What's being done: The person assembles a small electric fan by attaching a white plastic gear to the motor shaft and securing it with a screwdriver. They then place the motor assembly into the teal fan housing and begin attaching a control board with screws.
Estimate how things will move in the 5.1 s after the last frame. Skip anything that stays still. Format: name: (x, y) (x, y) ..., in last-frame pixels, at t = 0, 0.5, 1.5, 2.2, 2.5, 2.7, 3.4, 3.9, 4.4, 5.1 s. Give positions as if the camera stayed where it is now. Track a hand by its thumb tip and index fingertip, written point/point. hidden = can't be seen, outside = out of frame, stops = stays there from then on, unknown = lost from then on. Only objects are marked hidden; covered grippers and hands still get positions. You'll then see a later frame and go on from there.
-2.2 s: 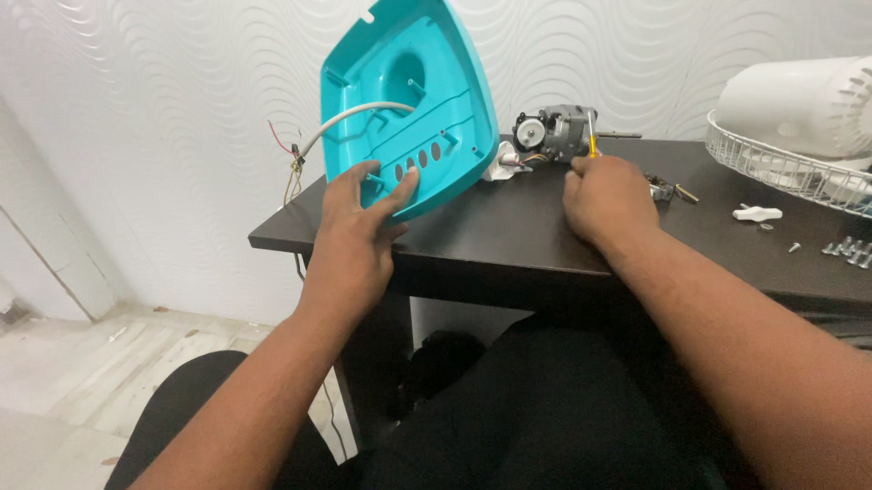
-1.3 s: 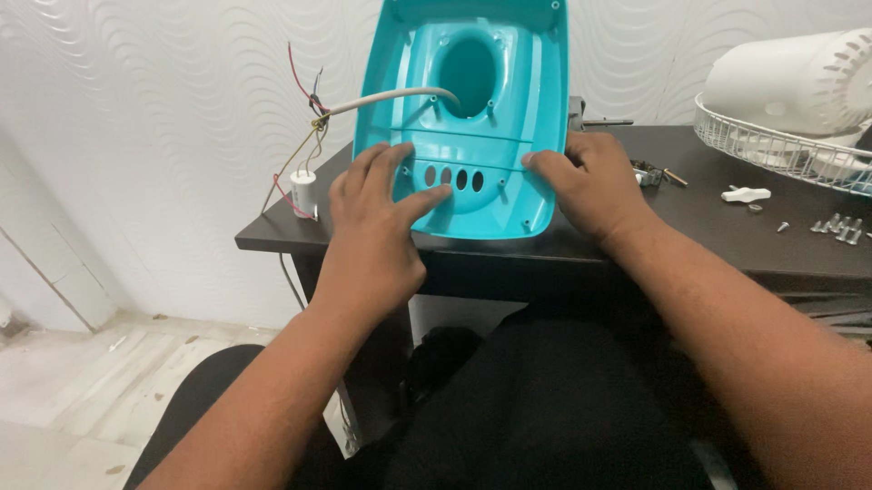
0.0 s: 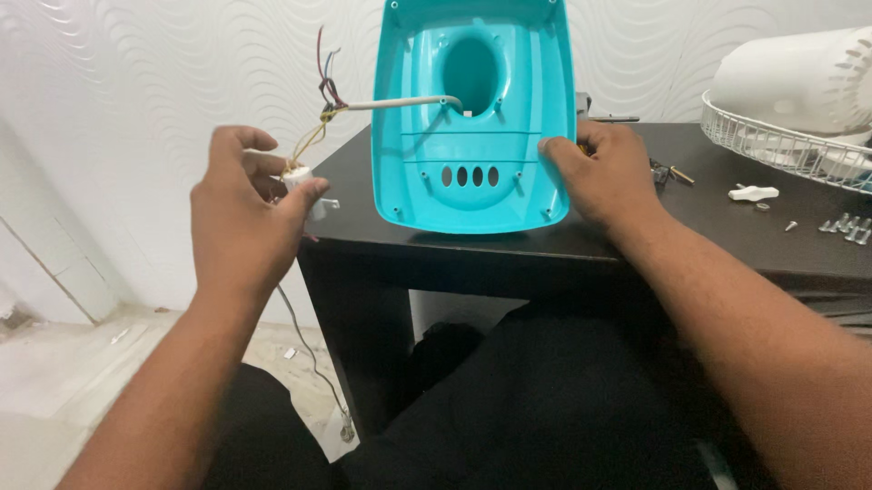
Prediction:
teal fan housing: (471, 109) (473, 109) (472, 110) (471, 108) (474, 109) (472, 111) (468, 112) (456, 116) (405, 111) (407, 120)
white wired capacitor: (305, 193) (388, 208) (433, 244) (514, 173) (504, 184) (500, 203) (463, 132) (310, 105) (321, 142) (336, 190)
yellow screwdriver: hidden hidden (581, 150) (582, 149) (584, 152) (581, 153) (578, 152) (618, 128) (658, 103) (681, 94)
black push-button switch board: (659, 174) (659, 174) (659, 174) (659, 174) (659, 174) (659, 174) (659, 174) (659, 174) (659, 174) (618, 132)
left hand: (319, 181)/(271, 144) (392, 156)/(401, 152) (418, 258)/(424, 214) (485, 161)/(502, 138) (474, 173)/(495, 150) (473, 196)/(493, 173) (442, 133)/(434, 127) (319, 119)/(300, 76) (392, 192)/(341, 127) (369, 205)/(338, 165)
right hand: (550, 146)/(547, 161) (550, 147)/(547, 162) (548, 145)/(547, 159) (546, 146)/(546, 161) (546, 143)/(546, 163) (545, 143)/(543, 164) (547, 152)/(546, 166) (544, 152)/(538, 178) (621, 111)/(609, 138) (599, 154)/(643, 137)

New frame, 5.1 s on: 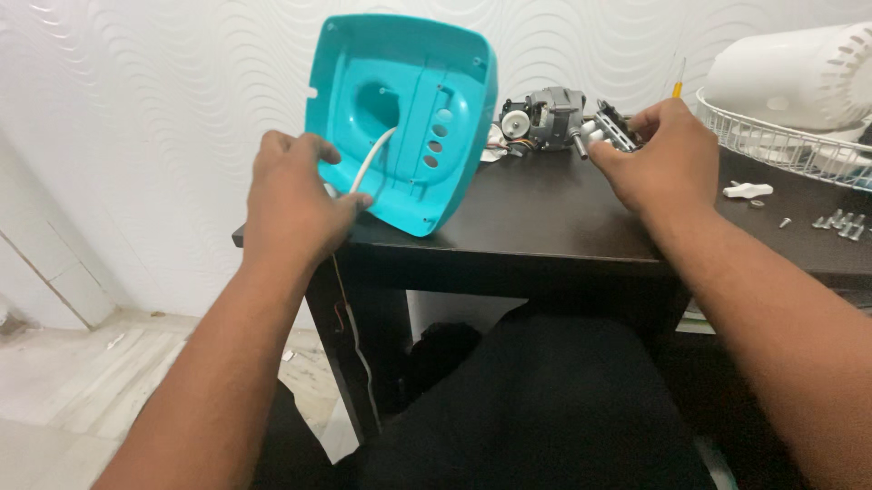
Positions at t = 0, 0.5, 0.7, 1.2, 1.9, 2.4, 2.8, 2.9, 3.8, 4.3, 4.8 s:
teal fan housing: (401, 120) (377, 115) (385, 117) (383, 120) (426, 112) (455, 114) (481, 121) (481, 118) (511, 149) (522, 150) (516, 142)
white wired capacitor: (328, 192) (337, 218) (341, 228) (350, 256) stops
yellow screwdriver: (677, 88) (612, 102) (594, 120) (603, 130) (609, 100) (597, 166) (662, 154) (769, 111) (567, 229) (559, 242) (624, 215)
black push-button switch board: (613, 128) (567, 163) (558, 181) (549, 188) (549, 188) (597, 181) (638, 175) (699, 106) (515, 224) (515, 238) (523, 221)
left hand: (364, 206)/(332, 167) (390, 190)/(352, 238) (402, 210)/(355, 228) (391, 218)/(294, 148) (384, 154)/(359, 153) (410, 178)/(358, 123) (446, 198)/(368, 94) (445, 200)/(377, 101) (436, 180)/(436, 167) (451, 183)/(446, 165) (488, 221)/(441, 156)
right hand: (595, 151)/(639, 132) (566, 160)/(594, 155) (566, 163)/(588, 173) (576, 158)/(578, 154) (603, 148)/(595, 124) (567, 177)/(589, 171) (625, 185)/(654, 165) (676, 145)/(723, 118) (542, 243)/(541, 197) (540, 253)/(534, 214) (571, 225)/(610, 162)

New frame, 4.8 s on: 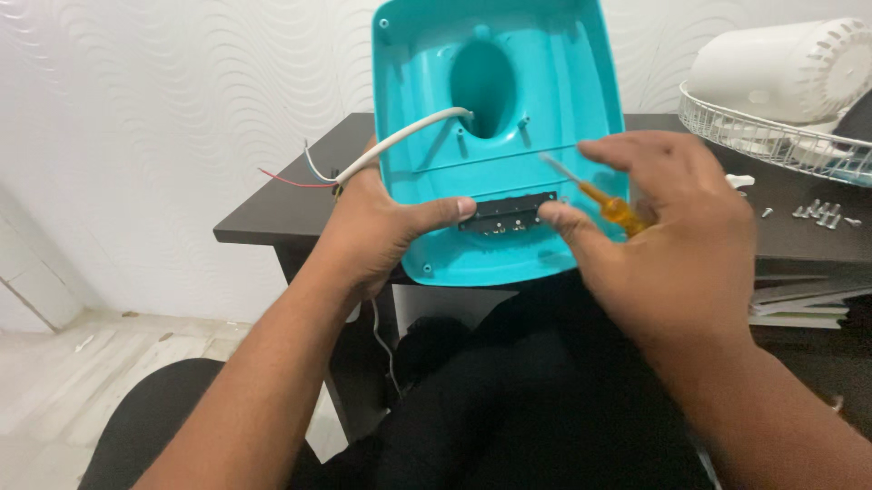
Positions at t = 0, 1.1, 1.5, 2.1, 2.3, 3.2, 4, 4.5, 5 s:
teal fan housing: (497, 133) (485, 99) (489, 109) (482, 103) (487, 101) (483, 109) (477, 112) (478, 109) (480, 104)
yellow screwdriver: (608, 206) (579, 150) (563, 162) (633, 168) (636, 171) (607, 187) (636, 205) (647, 204) (647, 204)
black push-button switch board: (507, 214) (488, 159) (488, 165) (485, 168) (488, 167) (487, 174) (481, 171) (483, 170) (485, 165)
left hand: (472, 215)/(422, 150) (465, 180)/(451, 155) (470, 169)/(451, 158) (467, 172)/(436, 159) (467, 173)/(431, 159) (464, 173)/(427, 152) (456, 169)/(433, 147) (453, 166)/(435, 155) (455, 166)/(431, 158)
right hand: (555, 217)/(592, 152) (524, 168)/(550, 190) (518, 177)/(547, 196) (636, 182)/(640, 158) (640, 185)/(646, 149) (625, 188)/(629, 164) (620, 201)/(681, 151) (719, 298)/(756, 246) outside

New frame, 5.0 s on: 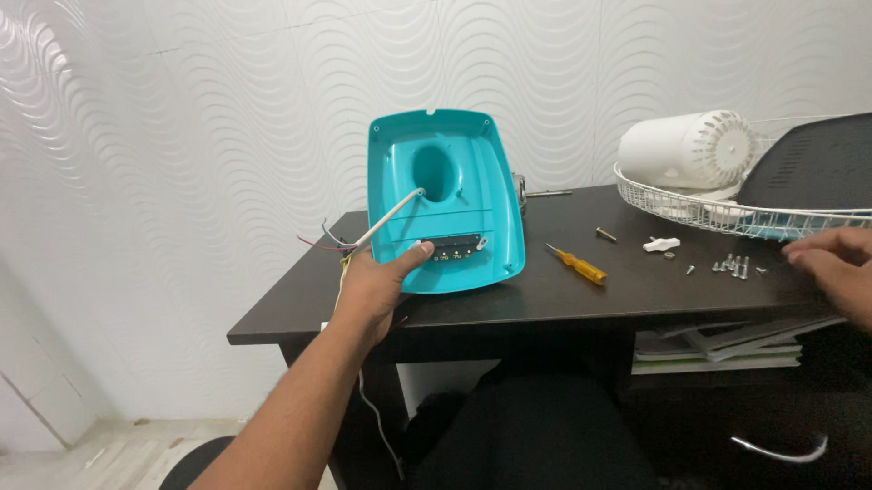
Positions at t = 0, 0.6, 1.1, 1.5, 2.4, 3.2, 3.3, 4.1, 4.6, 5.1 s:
small silver screw: hidden hidden hidden hidden hidden (562, 246) (529, 247) (483, 248) stops
right hand: (794, 254)/(791, 254) (764, 282)/(775, 271) (766, 288)/(774, 266) (759, 288)/(774, 264) (717, 284)/(725, 259) (574, 240)/(578, 241) (536, 243)/(542, 240) (486, 251)/(489, 241) stops

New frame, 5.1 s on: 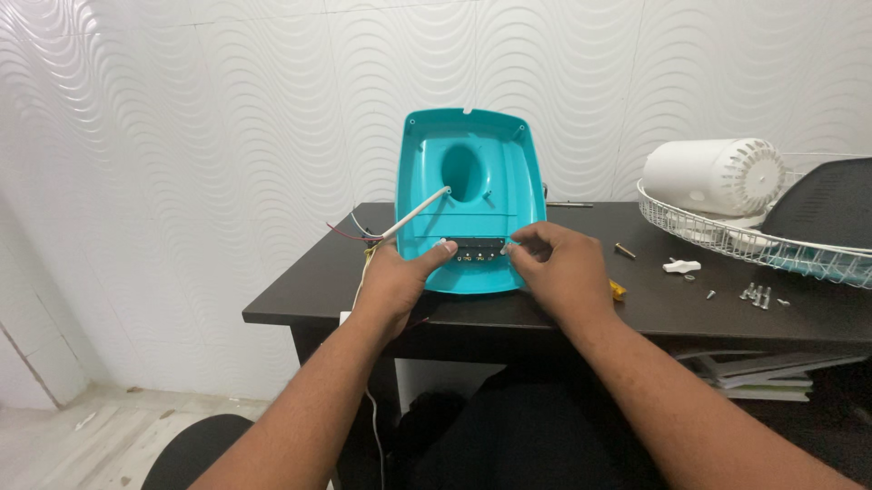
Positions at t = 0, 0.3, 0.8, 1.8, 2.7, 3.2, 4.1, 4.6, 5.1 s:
right hand: (511, 250)/(516, 241) (512, 251)/(514, 245) (513, 252)/(516, 242) (511, 250)/(515, 247) (511, 250)/(516, 246) (573, 237)/(576, 232) (747, 307)/(760, 290) (746, 307)/(759, 297) (705, 265)/(720, 265)

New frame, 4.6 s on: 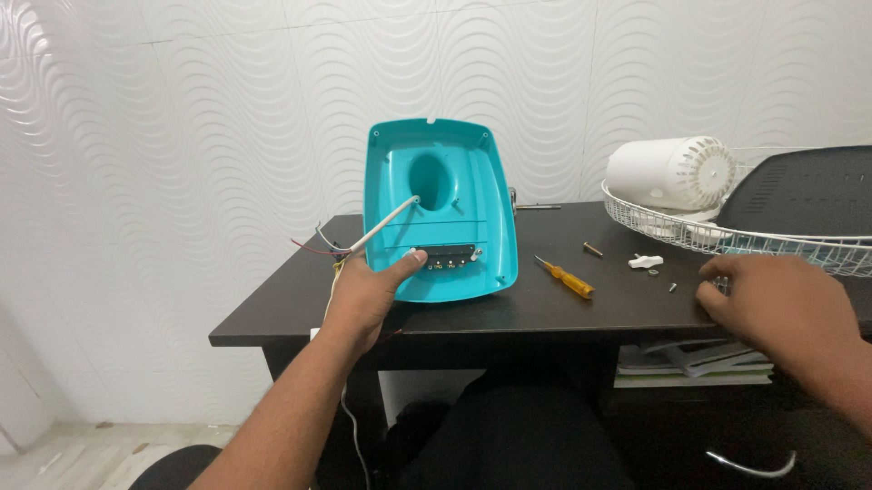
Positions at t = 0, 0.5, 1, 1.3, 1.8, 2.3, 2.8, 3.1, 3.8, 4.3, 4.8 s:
teal fan housing: (439, 211) (440, 210) (435, 206) (435, 204) (440, 205) (437, 204) (437, 205) (440, 199) stops
black push-button switch board: (447, 255) (447, 254) (422, 258) stops
left hand: (422, 257)/(404, 248) (424, 255)/(397, 243) (391, 235)/(391, 240) (391, 243)/(399, 252) (394, 246)/(399, 254) (395, 249)/(400, 254) (394, 250)/(399, 249) (397, 250)/(397, 252) (397, 249)/(398, 251) (391, 245)/(399, 253) (396, 241)/(402, 249)
right hand: (708, 295)/(720, 285) (666, 257)/(680, 256) (414, 259)/(417, 252) (415, 262)/(418, 255) (412, 257)/(418, 254) (412, 254)/(419, 254) (409, 257)/(413, 249) (409, 261)/(411, 251) (407, 259)/(415, 251) stops

